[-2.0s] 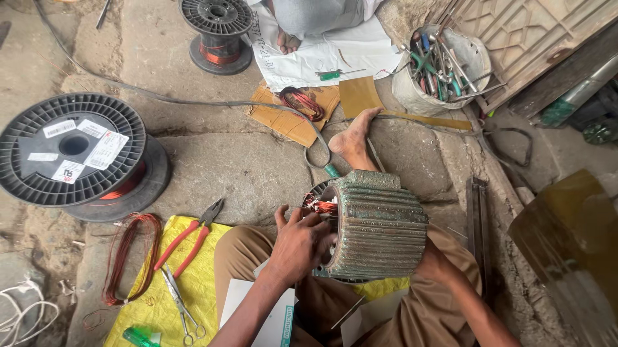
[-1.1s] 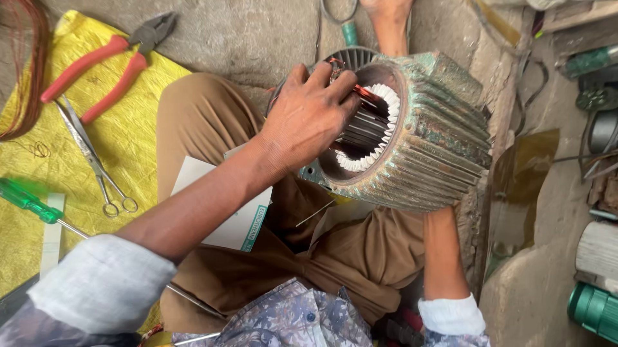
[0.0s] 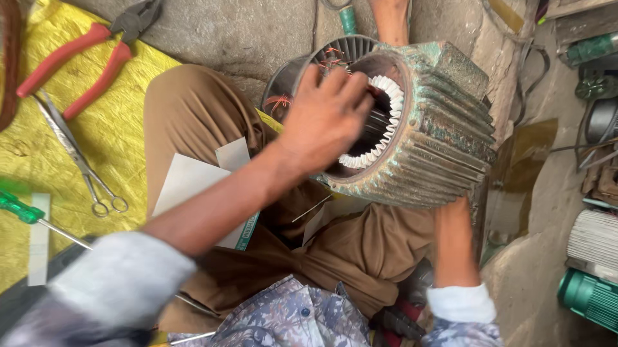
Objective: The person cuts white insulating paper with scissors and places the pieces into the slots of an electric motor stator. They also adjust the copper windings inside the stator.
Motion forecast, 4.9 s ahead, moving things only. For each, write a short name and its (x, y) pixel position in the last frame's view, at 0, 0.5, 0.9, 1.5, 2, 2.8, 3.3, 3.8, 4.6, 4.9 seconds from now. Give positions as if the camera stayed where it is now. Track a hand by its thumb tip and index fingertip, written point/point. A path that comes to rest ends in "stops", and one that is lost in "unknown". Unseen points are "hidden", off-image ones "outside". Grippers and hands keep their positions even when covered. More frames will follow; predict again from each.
left hand: (353, 114)/(355, 101) (343, 112)/(347, 101) (351, 114)/(354, 98) (351, 121)/(361, 91) (346, 123)/(356, 96) (398, 108)/(420, 79) (388, 111)/(408, 86) (320, 101)/(328, 85) (262, 95)/(263, 70) (265, 97)/(265, 71)
right hand: (425, 147)/(442, 129) (408, 143)/(428, 124) (427, 152)/(447, 133) (438, 113)/(455, 75) (415, 140)/(419, 116) (373, 116)/(375, 98) (406, 136)/(410, 121) (495, 125)/(503, 109) (422, 108)/(434, 75) (499, 60)/(485, 46)

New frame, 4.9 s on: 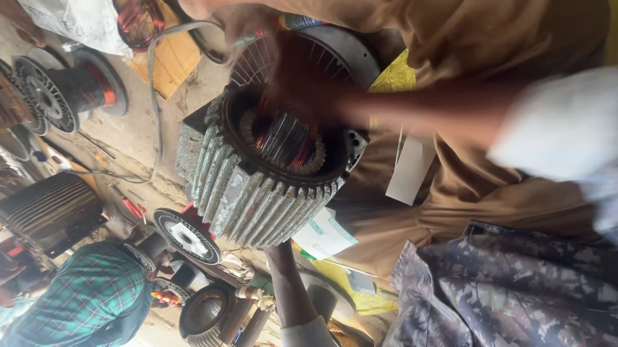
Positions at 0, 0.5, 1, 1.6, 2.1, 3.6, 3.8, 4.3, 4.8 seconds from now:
left hand: (276, 213)/(259, 205) (275, 212)/(255, 204) (272, 205)/(250, 197) (226, 225)/(205, 211) (219, 219)/(172, 199) (228, 193)/(192, 184) (224, 195)/(189, 187) (226, 191)/(196, 182) (219, 197)/(192, 190)
right hand: (220, 48)/(217, 15) (297, 117)/(243, 82) (254, 53)/(232, 12) (258, 127)/(243, 96) (255, 79)/(243, 41) (296, 65)/(286, 32) (289, 54)/(278, 16) (268, 62)/(258, 27) (302, 68)/(294, 39)

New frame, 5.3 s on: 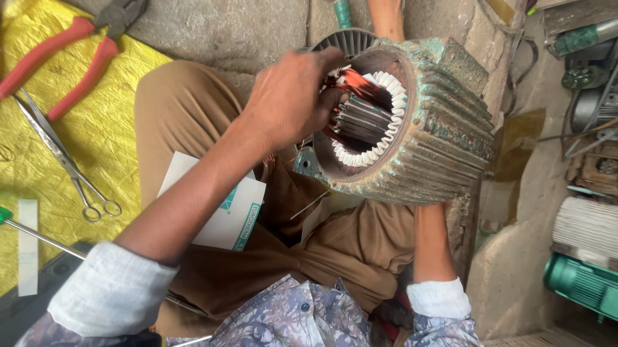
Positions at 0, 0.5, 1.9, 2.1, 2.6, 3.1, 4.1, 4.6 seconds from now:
left hand: (339, 93)/(342, 64) (362, 91)/(367, 49) (248, 109)/(251, 90) (255, 113)/(259, 93) (236, 116)/(243, 101) (276, 122)/(278, 83) (325, 116)/(331, 105) (344, 113)/(356, 94)
right hand: (414, 135)/(425, 124) (427, 121)/(442, 108) (459, 129)/(458, 130) (442, 131)/(444, 120) (435, 132)/(442, 116) (423, 127)/(439, 112) (381, 130)/(376, 119) (394, 128)/(394, 109)

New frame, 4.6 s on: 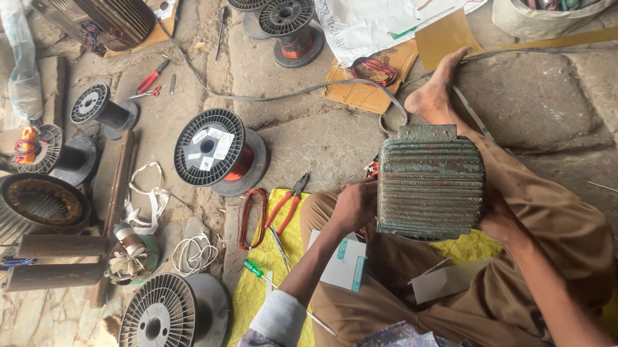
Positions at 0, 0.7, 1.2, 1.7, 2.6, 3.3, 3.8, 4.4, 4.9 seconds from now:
long white insulating paper strip: (450, 280) (450, 280) (450, 280) (450, 280) (450, 280) (450, 280) (450, 280) (462, 253) (366, 189)
white insulation sheet with teal print: (337, 260) (337, 260) (337, 260) (337, 260) (337, 260) (321, 255) (349, 258) stops
left hand: (383, 201)/(390, 189) (348, 190)/(349, 169) (351, 165)/(346, 148) (375, 187)/(374, 180) (390, 260)/(393, 250) (324, 237)/(322, 227) (390, 271)/(401, 255) (453, 253)/(447, 236) (351, 194)/(345, 186)
right hand: (460, 209)/(454, 195) (495, 211)/(498, 184) (512, 223)/(520, 201) (520, 233)/(532, 217) (500, 225)/(510, 215) (502, 228)/(512, 223) (483, 236)/(492, 233) (450, 258)/(438, 257) (518, 215)/(516, 210)

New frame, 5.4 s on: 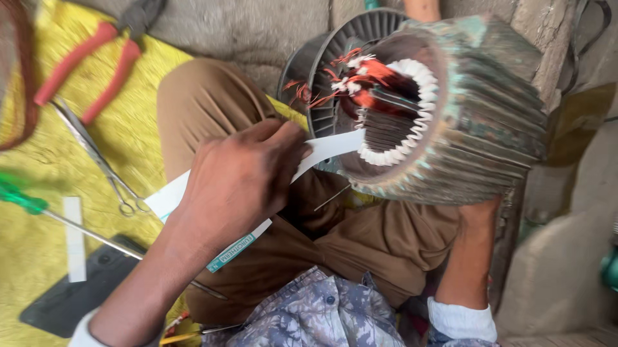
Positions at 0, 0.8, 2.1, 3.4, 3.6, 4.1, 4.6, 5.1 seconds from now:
long white insulating paper strip: (304, 157) (256, 165) (328, 156) (305, 147) (313, 151) (287, 140) (358, 134) (341, 125)
left hand: (298, 161)/(289, 150) (303, 170)/(309, 148) (355, 170)/(361, 161) (320, 155)/(324, 143) (328, 156)/(336, 143) (307, 141)/(323, 111) (227, 159)/(229, 117) (193, 152)/(207, 126)
right hand: (440, 159)/(445, 149) (459, 160)/(461, 152) (462, 132)/(462, 125) (448, 132)/(446, 127) (442, 134)/(440, 129) (412, 141)/(408, 136) (418, 152)/(410, 142) (415, 150)/(410, 139)

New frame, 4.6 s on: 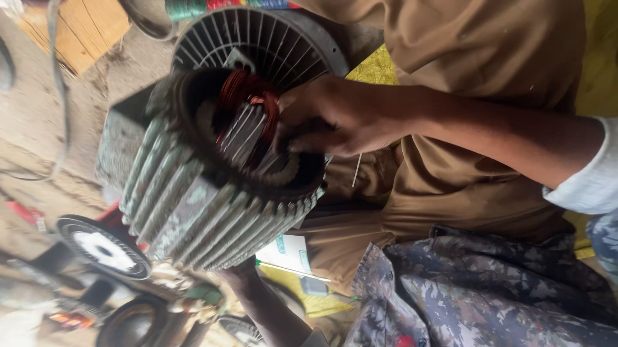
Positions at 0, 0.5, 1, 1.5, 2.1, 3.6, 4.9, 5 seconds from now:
long white insulating paper strip: (273, 154) (268, 151) (266, 152) (194, 229) (240, 148) (230, 308) (221, 229) (221, 232)
steel scissors: (210, 278) (210, 278) (210, 278) (210, 278) (210, 278) (210, 278) (190, 302) (286, 270)
left hand: (251, 227)/(216, 221) (249, 224)/(225, 223) (238, 226)/(207, 215) (191, 233)/(180, 219) (204, 213)/(192, 201) (216, 336)/(215, 323) (237, 317)/(232, 304) (286, 298)/(270, 279)
right hand: (294, 152)/(281, 149) (292, 150)/(282, 142) (276, 154)/(261, 143) (289, 163)/(259, 129) (340, 86)/(319, 41) (257, 317)/(241, 290) (250, 246)/(272, 250) (244, 254)/(261, 252)

